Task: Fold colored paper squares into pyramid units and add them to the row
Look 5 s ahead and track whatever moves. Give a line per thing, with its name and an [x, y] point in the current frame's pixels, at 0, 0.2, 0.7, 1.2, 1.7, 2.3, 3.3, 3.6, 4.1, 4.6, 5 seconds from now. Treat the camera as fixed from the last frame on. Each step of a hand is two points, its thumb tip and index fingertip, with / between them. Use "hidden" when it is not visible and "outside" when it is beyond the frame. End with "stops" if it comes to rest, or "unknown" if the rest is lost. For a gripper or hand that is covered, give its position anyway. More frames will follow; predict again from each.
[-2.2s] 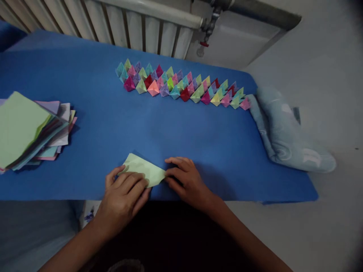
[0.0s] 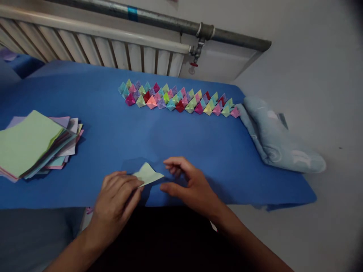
light green folded paper: [147, 175] [155, 185] [160, 182] [160, 178] [160, 176] [157, 171] [157, 171] [157, 171] [155, 174] [168, 155] [174, 124]
left hand: [142, 188]/[145, 186] [146, 186]/[147, 187] [150, 182]/[157, 182] [157, 192]/[159, 183] [156, 189]/[159, 186] [156, 183]/[155, 185] [149, 184]/[162, 177] [150, 184]/[162, 177] [149, 186]/[153, 173] [160, 156]/[157, 152] [170, 125]/[167, 126]
right hand: [160, 183]/[161, 166] [157, 182]/[157, 181] [156, 171]/[151, 169] [174, 177]/[167, 173] [182, 180]/[172, 176] [174, 173]/[175, 174] [177, 172]/[178, 172] [175, 172]/[169, 168] [171, 179]/[171, 181] [176, 164]/[178, 164] [181, 136]/[182, 132]

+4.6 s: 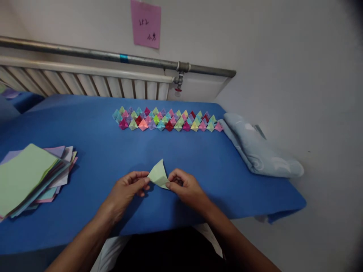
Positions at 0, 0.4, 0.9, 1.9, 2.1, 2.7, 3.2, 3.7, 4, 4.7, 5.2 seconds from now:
light green folded paper: [159, 175] [163, 145] [163, 139] [170, 146] [170, 150] [167, 151] [164, 151] [162, 152] [164, 154] [163, 150] [159, 149]
left hand: [151, 177]/[149, 173] [159, 146]/[157, 147] [163, 140]/[161, 142] [164, 146]/[161, 153] [164, 148]/[160, 154] [163, 143]/[163, 146] [167, 150]/[164, 145] [162, 150]/[163, 147] [160, 152]/[162, 147] [161, 147]/[161, 143] [160, 142]/[155, 139]
right hand: [167, 183]/[169, 183] [170, 155]/[171, 151] [166, 143]/[167, 141] [176, 142]/[172, 143] [172, 149]/[170, 147] [170, 149]/[165, 151] [165, 154]/[161, 154] [168, 150]/[161, 137] [168, 149]/[163, 145] stops

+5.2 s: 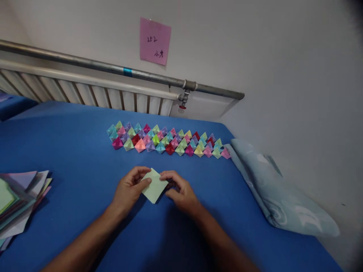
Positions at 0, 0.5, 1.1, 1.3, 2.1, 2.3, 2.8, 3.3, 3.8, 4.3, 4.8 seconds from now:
light green folded paper: [154, 186] [153, 197] [151, 187] [151, 185] [156, 188] stops
left hand: [155, 178]/[150, 170] [154, 179]/[152, 185] [151, 173]/[148, 179] [150, 173]/[146, 176] [147, 196]/[154, 195] [149, 200]/[154, 193] [150, 196]/[152, 192] [150, 190]/[152, 192] [148, 187]/[146, 192] [146, 186]/[144, 192] [146, 186]/[143, 192]
right hand: [167, 189]/[160, 179] [156, 189]/[160, 195] [153, 195]/[155, 182] [157, 192]/[157, 175] [168, 188]/[162, 187] [167, 195]/[157, 190] [164, 191]/[159, 189] [164, 190]/[159, 188] [164, 183]/[163, 186] stops

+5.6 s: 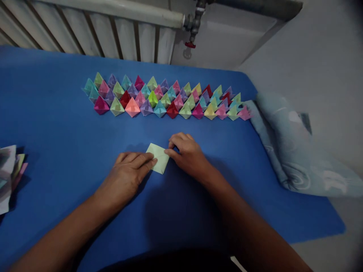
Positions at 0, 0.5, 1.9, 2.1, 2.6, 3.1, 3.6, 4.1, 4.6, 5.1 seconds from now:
light green folded paper: [158, 158] [158, 158] [156, 158] [155, 159] [155, 158] [155, 159] [156, 158] [157, 159] [154, 163] [152, 166]
left hand: [145, 166]/[159, 161] [152, 166]/[157, 163] [146, 159]/[144, 162] [146, 158]/[143, 162] [145, 158]/[143, 160] [145, 158]/[150, 156] [143, 159]/[154, 154] [149, 160]/[155, 157] [150, 160]/[154, 157] [147, 158]/[152, 152]
right hand: [167, 149]/[170, 151] [170, 149]/[170, 149] [155, 156]/[157, 158] [155, 156]/[157, 158] [156, 153]/[157, 156] [155, 152]/[149, 149] [159, 144]/[155, 138] [166, 150]/[162, 148] [165, 157]/[161, 153] [163, 160]/[157, 152]

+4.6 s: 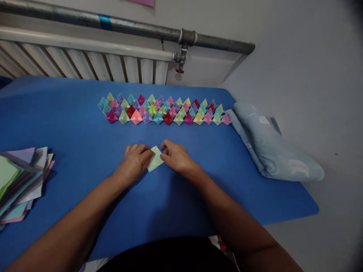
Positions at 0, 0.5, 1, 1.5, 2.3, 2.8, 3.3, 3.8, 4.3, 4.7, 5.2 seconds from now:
light green folded paper: [155, 159] [153, 161] [150, 163] [147, 142] [156, 145] [153, 154] [154, 151] [152, 153] [154, 160] [153, 156] [153, 156]
left hand: [152, 156]/[154, 155] [149, 155]/[153, 150] [148, 156]/[152, 145] [143, 143]/[138, 141] [154, 151]/[148, 151] [150, 148]/[145, 154] [148, 153]/[148, 154] [143, 154]/[148, 155] [146, 166]/[150, 166] [147, 160]/[146, 162] [148, 158]/[143, 163]
right hand: [163, 153]/[160, 151] [162, 156]/[157, 150] [156, 160]/[149, 157] [166, 135]/[166, 135] [155, 145]/[153, 144] [152, 153]/[151, 152] [156, 151]/[157, 156] [157, 154]/[153, 155] [161, 164]/[157, 161] [161, 157]/[161, 158] [160, 155]/[163, 158]

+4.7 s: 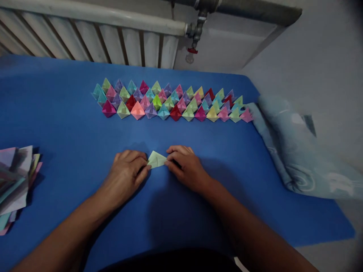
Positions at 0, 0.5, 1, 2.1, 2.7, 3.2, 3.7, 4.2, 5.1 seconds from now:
left hand: [150, 165]/[149, 167] [150, 163]/[145, 167] [150, 162]/[144, 166] [145, 164]/[143, 163] [147, 176]/[157, 167] [148, 177]/[155, 172] [157, 166]/[154, 164] [158, 164]/[153, 164] [157, 162]/[154, 161]
right hand: [167, 162]/[166, 163] [165, 159]/[168, 163] [165, 158]/[167, 161] [161, 160]/[151, 155] [163, 159]/[152, 156] [182, 162]/[164, 156] [192, 156]/[183, 148] [192, 155]/[183, 148] [164, 155]/[160, 145]

